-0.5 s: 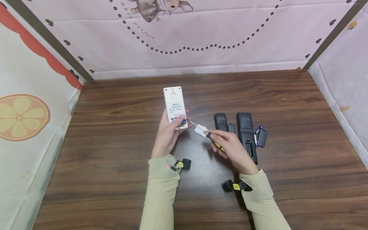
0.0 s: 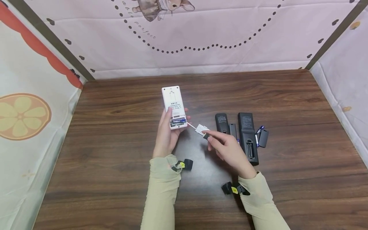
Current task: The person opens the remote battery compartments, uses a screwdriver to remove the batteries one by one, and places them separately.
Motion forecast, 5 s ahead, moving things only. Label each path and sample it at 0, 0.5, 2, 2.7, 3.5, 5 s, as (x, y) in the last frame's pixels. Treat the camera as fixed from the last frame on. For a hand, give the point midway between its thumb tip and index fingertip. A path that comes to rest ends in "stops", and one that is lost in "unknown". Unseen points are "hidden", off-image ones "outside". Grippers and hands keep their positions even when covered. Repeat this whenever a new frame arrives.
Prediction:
white remote control: (174, 107) (173, 106) (163, 105) (163, 106) (165, 109) (173, 111)
black and yellow screwdriver: (206, 136) (195, 139) (187, 134) (182, 134) (183, 134) (209, 128)
blue and silver battery: (179, 120) (179, 120) (172, 117) hidden hidden (216, 171)
green and black battery: (178, 124) (177, 124) (172, 120) (175, 120) (176, 120) (214, 167)
left hand: (166, 106) (163, 105) (149, 104) (154, 106) (157, 108) (166, 108)
right hand: (198, 135) (187, 137) (178, 130) (179, 138) (180, 139) (202, 129)

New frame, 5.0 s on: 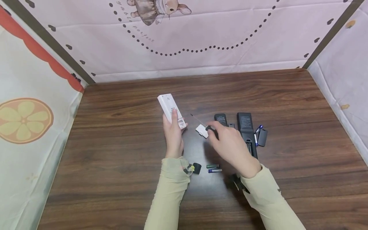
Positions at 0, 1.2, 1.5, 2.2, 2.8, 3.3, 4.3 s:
white remote control: (172, 112) (165, 113) (173, 114) (180, 121) (186, 128) (191, 131) (191, 131)
black and yellow screwdriver: (208, 128) (208, 165) (208, 157) (206, 139) (204, 129) (206, 129) (234, 130)
left hand: (165, 109) (160, 110) (166, 112) (173, 121) (177, 126) (179, 127) (177, 125)
right hand: (200, 129) (200, 164) (199, 157) (197, 139) (197, 128) (199, 128) (227, 129)

